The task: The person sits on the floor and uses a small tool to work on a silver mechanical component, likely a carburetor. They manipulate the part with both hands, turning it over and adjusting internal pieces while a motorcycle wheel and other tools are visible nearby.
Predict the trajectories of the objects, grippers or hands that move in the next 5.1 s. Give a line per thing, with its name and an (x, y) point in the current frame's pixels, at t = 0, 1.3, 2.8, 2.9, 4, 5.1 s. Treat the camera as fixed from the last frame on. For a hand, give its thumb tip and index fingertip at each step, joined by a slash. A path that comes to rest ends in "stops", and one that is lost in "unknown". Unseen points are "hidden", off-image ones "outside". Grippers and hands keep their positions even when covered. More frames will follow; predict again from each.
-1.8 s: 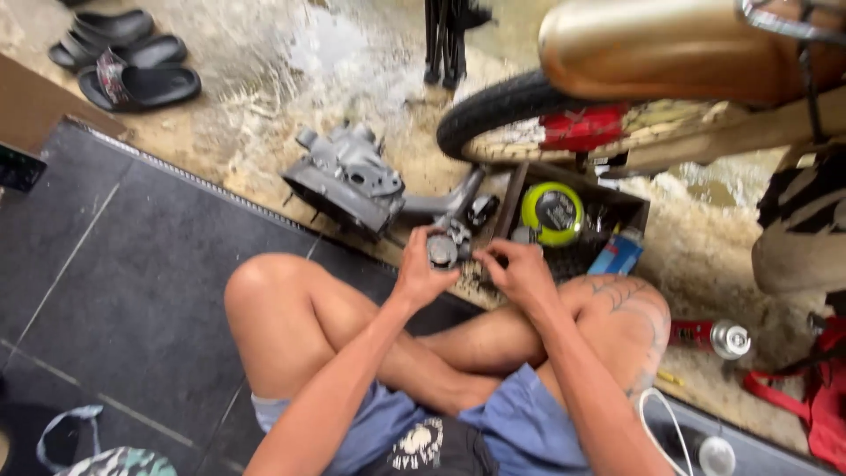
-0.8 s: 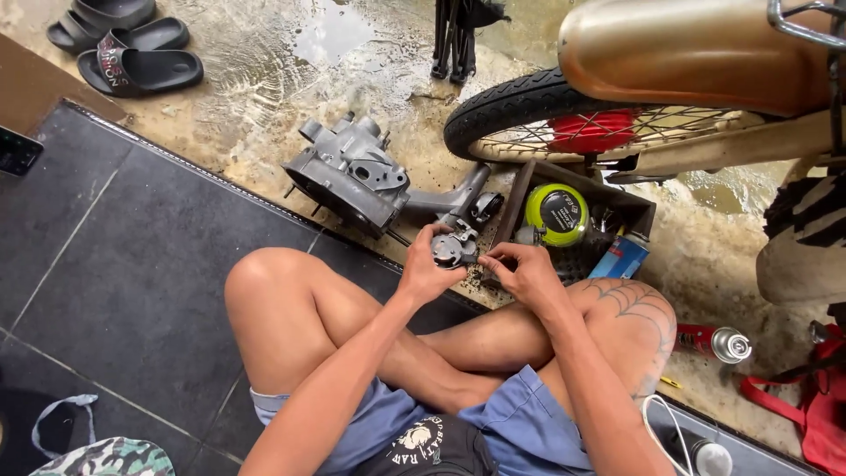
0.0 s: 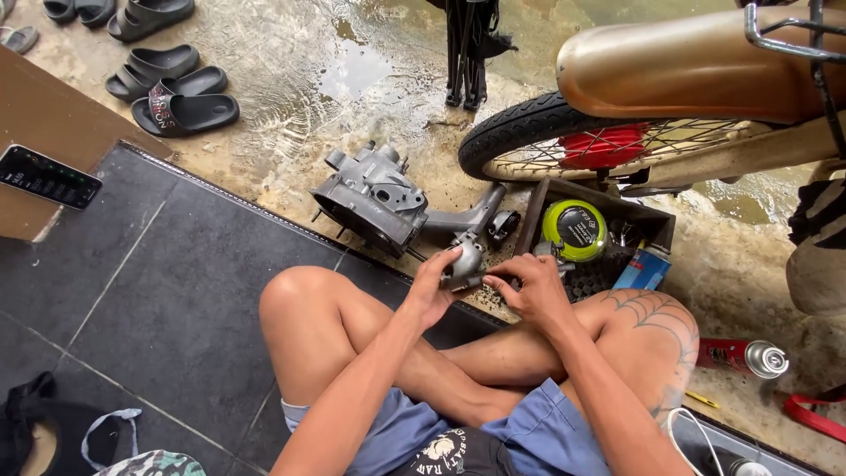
right hand: (484, 278)/(485, 274) (477, 274)/(481, 275) (476, 273)/(481, 271) (475, 273)/(477, 273) (490, 261)/(491, 259) (490, 270)/(488, 267)

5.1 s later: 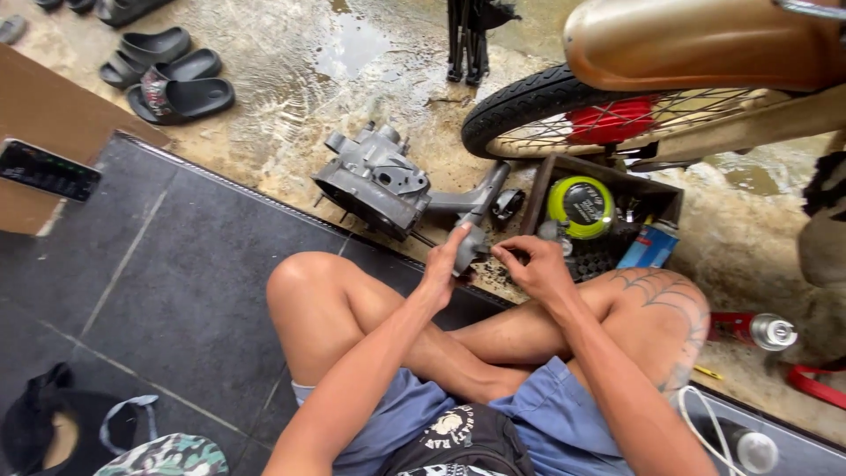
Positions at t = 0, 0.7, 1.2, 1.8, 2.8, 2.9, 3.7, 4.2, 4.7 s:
silver metal carburetor-like part: (469, 245) (481, 254) (480, 259) (484, 262) (485, 258) (481, 260) (461, 249) (462, 249) (470, 253)
small dark hand tool: (490, 251) (495, 242) (488, 261) (495, 249) (508, 233) (504, 236) (475, 276) (476, 272) (486, 261)
left hand: (471, 222)/(471, 246) (505, 272)/(483, 249) (497, 279)/(475, 252) (496, 283)/(480, 264) (479, 228)/(489, 239) (476, 224)/(489, 238) (451, 219)/(459, 229) (452, 221)/(458, 228) (463, 227)/(467, 234)
right hand: (496, 250)/(494, 247) (503, 237)/(498, 238) (485, 253)/(483, 253) (500, 248)/(501, 251) (516, 228)/(514, 235) (509, 235)/(506, 238) (474, 274)/(477, 269) (474, 272)/(479, 266) (477, 261)/(481, 257)

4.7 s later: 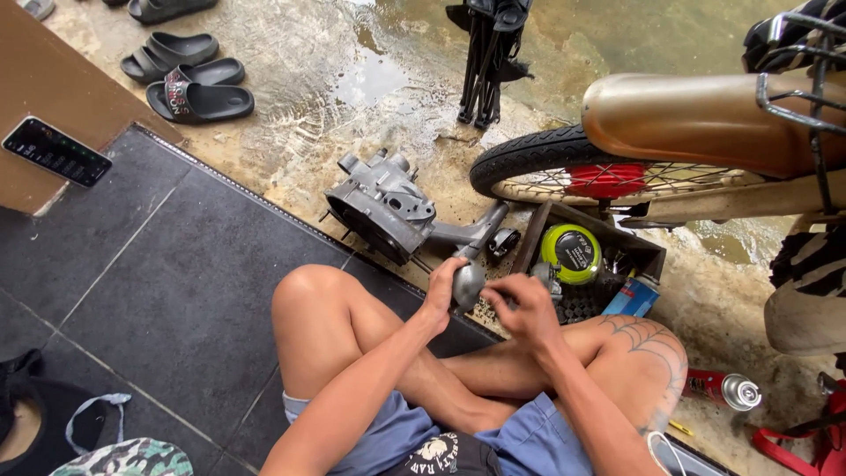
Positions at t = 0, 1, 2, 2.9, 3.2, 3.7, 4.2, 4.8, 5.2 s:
small dark hand tool: (485, 292) (485, 284) (487, 272) (483, 299) (484, 294) (483, 297) (479, 299) (484, 285) (482, 290)
right hand: (477, 290)/(481, 288) (484, 283)/(483, 282) (493, 274)/(491, 273) (478, 295)/(483, 296) (483, 291)/(484, 297) (480, 292)/(483, 305) (478, 295)/(479, 305) (489, 280)/(489, 298) (482, 284)/(481, 297)

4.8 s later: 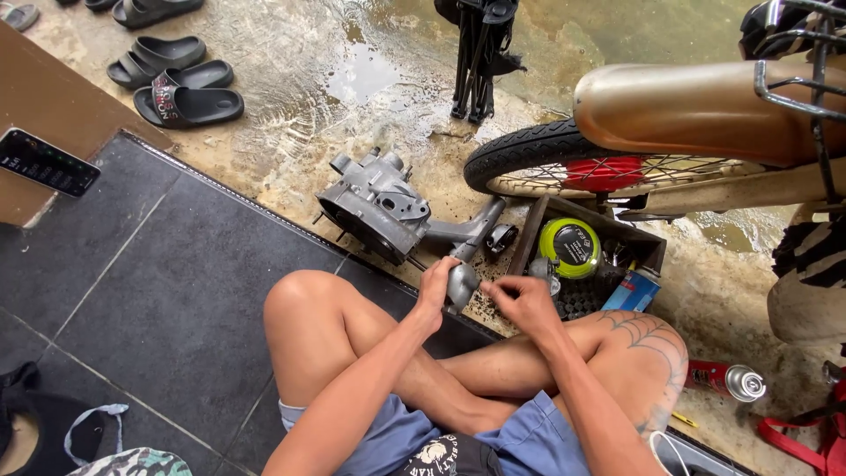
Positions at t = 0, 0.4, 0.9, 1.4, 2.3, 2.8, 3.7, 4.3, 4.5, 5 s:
silver metal carburetor-like part: (461, 283) (461, 282) (463, 286) (463, 284) (451, 273) (444, 271) (458, 282) (464, 281) stops
small dark hand tool: (478, 284) (477, 290) (480, 275) (480, 278) (467, 298) (467, 296) (474, 292) (483, 280) (477, 295) (481, 296)
left hand: (463, 258)/(462, 270) (462, 259)/(461, 268) (466, 259)/(465, 270) (466, 257)/(464, 268) (444, 241)/(450, 252) (429, 246)/(446, 254) (446, 257)/(457, 266) (458, 255)/(461, 271) (454, 249)/(461, 263) (454, 252)/(458, 274)
right hand: (483, 279)/(484, 298) (476, 284)/(476, 297) (485, 275)/(487, 292) (485, 278)/(488, 293) (467, 297)/(481, 305) (472, 296)/(485, 303) (472, 288)/(480, 298) (486, 277)/(489, 305) (475, 291)/(483, 315) (483, 290)/(496, 314)

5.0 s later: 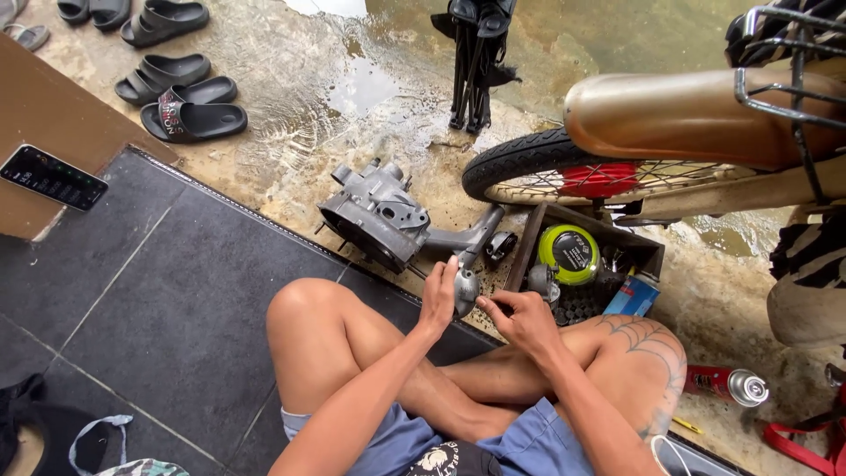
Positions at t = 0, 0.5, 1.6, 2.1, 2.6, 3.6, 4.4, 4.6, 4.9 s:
small dark hand tool: (480, 301) (479, 297) (477, 294) (476, 299) (478, 291) (483, 277) (479, 290) (484, 279) (477, 292)
left hand: (453, 258)/(457, 280) (452, 258)/(457, 277) (451, 253)/(442, 252) (445, 253)/(448, 254) (446, 253)/(448, 251) (451, 253)/(453, 252) (457, 259)/(452, 259) (455, 262)/(460, 255) (448, 257)/(453, 254)
right hand: (482, 295)/(495, 320) (476, 292)/(489, 319) (480, 288)/(495, 320) (479, 297)/(477, 308) (481, 284)/(475, 299) (491, 269)/(484, 293) (481, 283)/(474, 300) (486, 273)/(483, 298) (479, 285)/(477, 309)

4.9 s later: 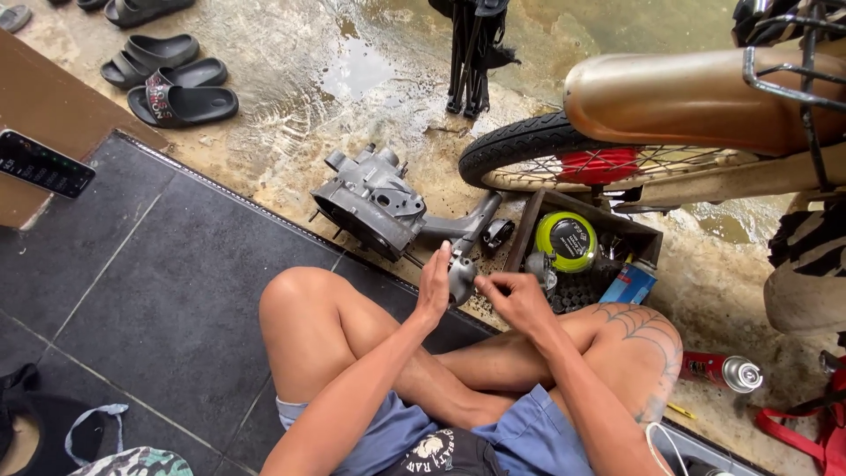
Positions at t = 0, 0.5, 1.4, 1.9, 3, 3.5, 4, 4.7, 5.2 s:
left hand: (444, 245)/(450, 242) (442, 245)/(446, 240) (443, 247)/(445, 247) (438, 239)/(444, 240) (446, 244)/(451, 267) (465, 251)/(459, 265) (447, 245)/(457, 264) (437, 236)/(447, 248) (433, 233)/(454, 253)
right hand: (476, 273)/(474, 297) (476, 273)/(473, 296) (478, 273)/(477, 293) (473, 283)/(471, 304) (480, 272)/(487, 300) (482, 271)/(491, 299) (485, 263)/(494, 297) (482, 271)/(485, 297) (476, 274)/(479, 302)

